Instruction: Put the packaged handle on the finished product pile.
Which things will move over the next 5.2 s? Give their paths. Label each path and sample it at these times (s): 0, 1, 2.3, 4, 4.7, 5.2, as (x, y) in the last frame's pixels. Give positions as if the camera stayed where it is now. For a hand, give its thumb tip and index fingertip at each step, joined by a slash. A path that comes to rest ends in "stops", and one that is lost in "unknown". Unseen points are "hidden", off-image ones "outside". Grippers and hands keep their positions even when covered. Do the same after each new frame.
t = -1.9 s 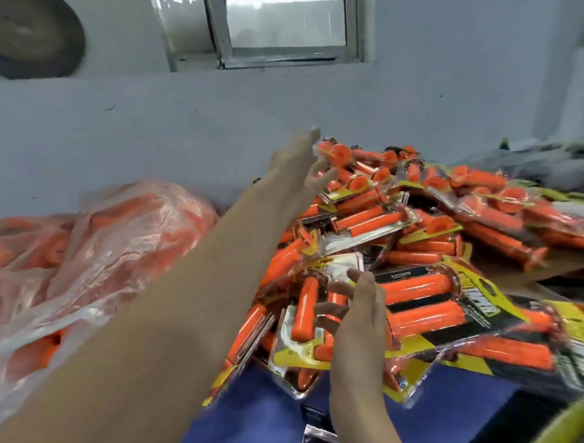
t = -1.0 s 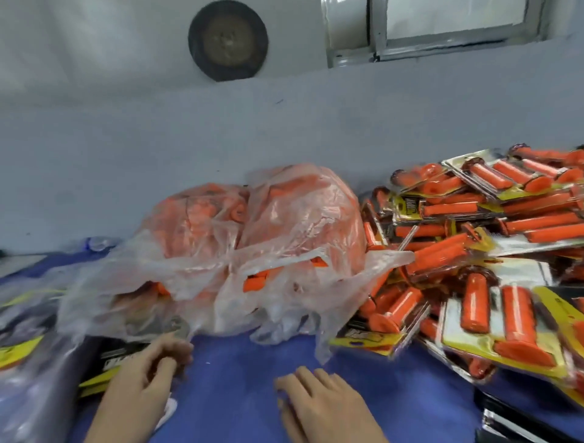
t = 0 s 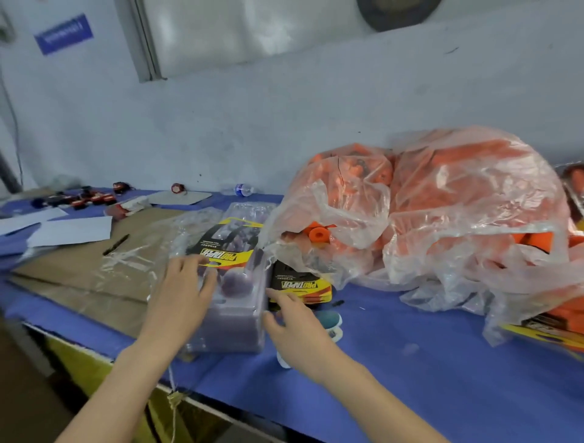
clear plastic clamshell: hidden (232, 251) (231, 256) (224, 249) (227, 245) (202, 118)
black and yellow card in clear wrap: (226, 243) (188, 243) stops
left hand: (211, 273)/(205, 264) (246, 303)/(250, 288) (232, 308)/(239, 288) (232, 285)/(241, 262) (232, 290)/(247, 269) (68, 49)/(94, 65)
right hand: (262, 308)/(262, 285) (265, 286)/(257, 271) (268, 290)/(261, 288) (244, 281)/(231, 273) (245, 285)/(234, 290) (254, 287)/(257, 280)

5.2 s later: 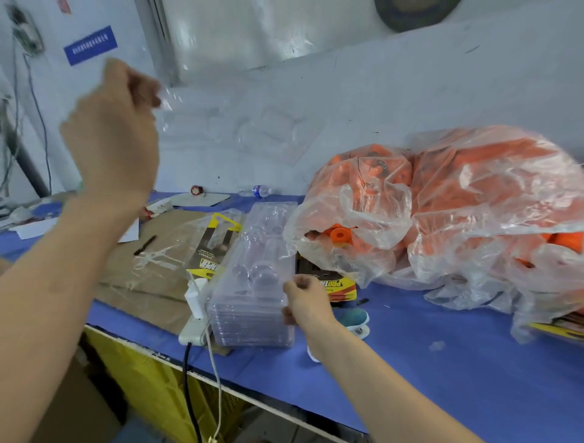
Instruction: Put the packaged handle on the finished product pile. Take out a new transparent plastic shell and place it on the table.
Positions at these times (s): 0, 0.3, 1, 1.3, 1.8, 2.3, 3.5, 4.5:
clear plastic clamshell: (239, 128) (285, 56) (403, 284) (389, 315) (542, 387) (564, 402) (533, 395) (532, 399)
stack of black and yellow cards: (333, 283) (333, 283) (333, 283) (333, 283) (333, 283) (333, 283) (358, 289) (333, 288)
left hand: (135, 75)/(152, 86) (111, 70)/(138, 83) (303, 263)/(314, 275) (246, 273)/(257, 285) (401, 338)/(405, 353) (411, 337)/(413, 349) (358, 256)/(354, 269) (339, 302)/(341, 278)
right hand: (286, 285)/(288, 279) (446, 131)/(434, 137) outside/(579, 334) outside outside (485, 437)/(474, 416) (516, 363)/(498, 355) (534, 354)/(512, 347)

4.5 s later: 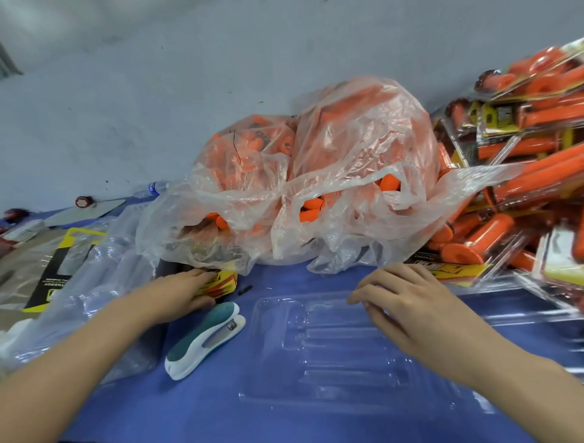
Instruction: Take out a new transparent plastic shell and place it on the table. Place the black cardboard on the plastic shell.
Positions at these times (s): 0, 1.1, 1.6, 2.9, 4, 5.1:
clear plastic clamshell: (383, 352) (369, 351) (367, 350) (427, 341) stops
black and yellow insert card: hidden hidden (204, 283) (65, 86) (344, 312) (341, 344)
stack of black and yellow cards: (217, 281) (204, 288) (201, 294) stops
left hand: (215, 298)/(220, 270) (200, 295)/(210, 278) (199, 272)/(198, 273) outside (287, 297)/(282, 298) (287, 336)/(283, 310)
right hand: (370, 309)/(355, 307) (372, 323)/(357, 317) (370, 328)/(354, 320) (221, 281)/(230, 289) (398, 278)/(395, 276) (408, 320)/(401, 316)

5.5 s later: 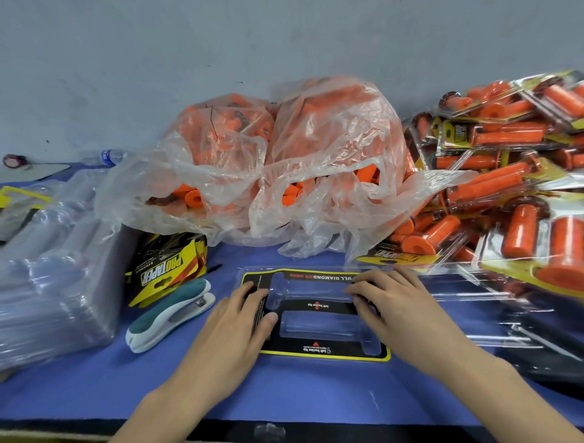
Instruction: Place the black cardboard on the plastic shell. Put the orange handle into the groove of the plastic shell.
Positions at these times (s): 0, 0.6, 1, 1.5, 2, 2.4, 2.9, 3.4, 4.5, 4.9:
orange handlebar grip: hidden hidden hidden hidden hidden hidden hidden hidden (313, 270) (297, 264)
left hand: (271, 313)/(268, 285) (286, 342)/(277, 279) (272, 339)/(268, 279) (265, 322)/(261, 281) (260, 318)/(255, 279) (261, 319)/(251, 280) (281, 226)/(303, 193) (315, 205)/(316, 202) (271, 244)/(274, 256) (257, 256)/(255, 269)
right hand: (359, 303)/(352, 296) (288, 346)/(286, 274) (303, 345)/(300, 273) (299, 326)/(295, 275) (376, 294)/(369, 285) (376, 297)/(363, 288) (368, 256)/(354, 245) (376, 245)/(362, 235) (324, 286)/(323, 263) (351, 259)/(344, 238)

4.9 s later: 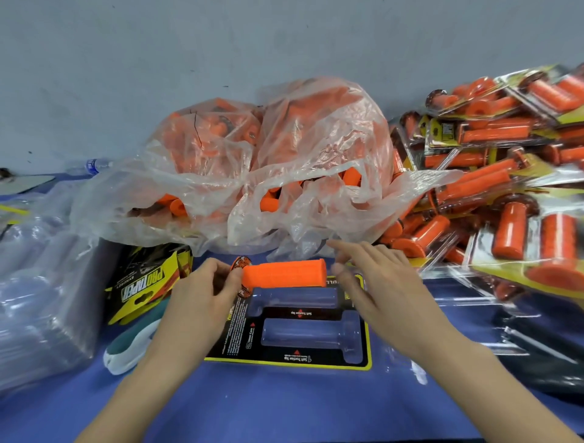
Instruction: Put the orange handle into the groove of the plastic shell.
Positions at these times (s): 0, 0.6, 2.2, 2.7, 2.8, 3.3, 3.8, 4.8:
orange handlebar grip: (281, 274) (295, 296) stops
orange handlebar grip: hidden hidden hidden hidden hidden (167, 190) (293, 235) (336, 255)
left hand: (240, 267)/(238, 281) (257, 285)/(253, 299) unknown
right hand: (336, 268)/(328, 245) (352, 295)/(343, 288) (331, 269)/(321, 268) (327, 274)/(320, 271) (325, 273)/(317, 269) (321, 271)/(311, 267) (275, 279)/(284, 217) (374, 259)/(356, 242)

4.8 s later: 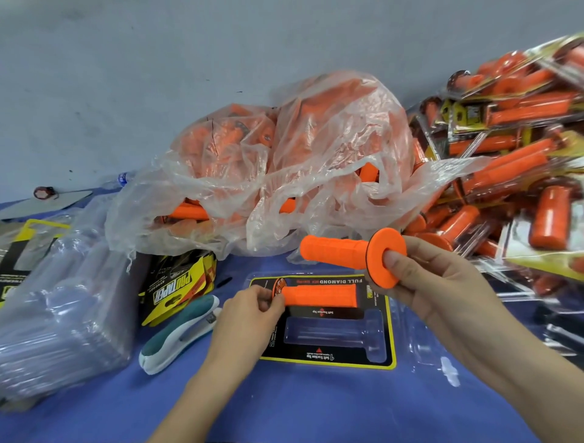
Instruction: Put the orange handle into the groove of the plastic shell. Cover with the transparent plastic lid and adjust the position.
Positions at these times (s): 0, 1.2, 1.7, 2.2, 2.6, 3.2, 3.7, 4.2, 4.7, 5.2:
clear plastic clamshell: (397, 324) (397, 324) (397, 324) (399, 321) (314, 314) (305, 311) (302, 307) (330, 309) (330, 343) (334, 351)
black and yellow insert card: (319, 322) (319, 322) (319, 322) (319, 322) (303, 320) (308, 309) (303, 305) (331, 308) (331, 341) (336, 354)
orange handlebar grip: (316, 295) hidden (317, 296) (317, 296) (309, 296) (309, 288) (317, 292) (339, 293) (334, 316) (321, 321)
orange handlebar grip: (351, 254) (351, 306) (342, 331) (328, 335) (322, 333) (331, 320) (338, 321) (355, 320) (368, 338) (369, 324)
left hand: (281, 290)/(276, 309) (326, 319)/(329, 289) (322, 345)/(328, 323) (299, 319)/(303, 304) (231, 307)/(239, 293) (298, 355)/(299, 331) (320, 339)/(329, 336) (296, 329)/(290, 337) (317, 396)/(310, 396) (283, 383)/(287, 383)
right hand: (391, 256)/(373, 239) (384, 300)/(359, 293) (422, 386)/(412, 420) (445, 363)/(443, 337) (371, 373)/(362, 330) (395, 356)/(366, 347) (377, 344)/(385, 344) (406, 345)/(418, 344) (383, 354)/(384, 357) (344, 398)/(327, 385)

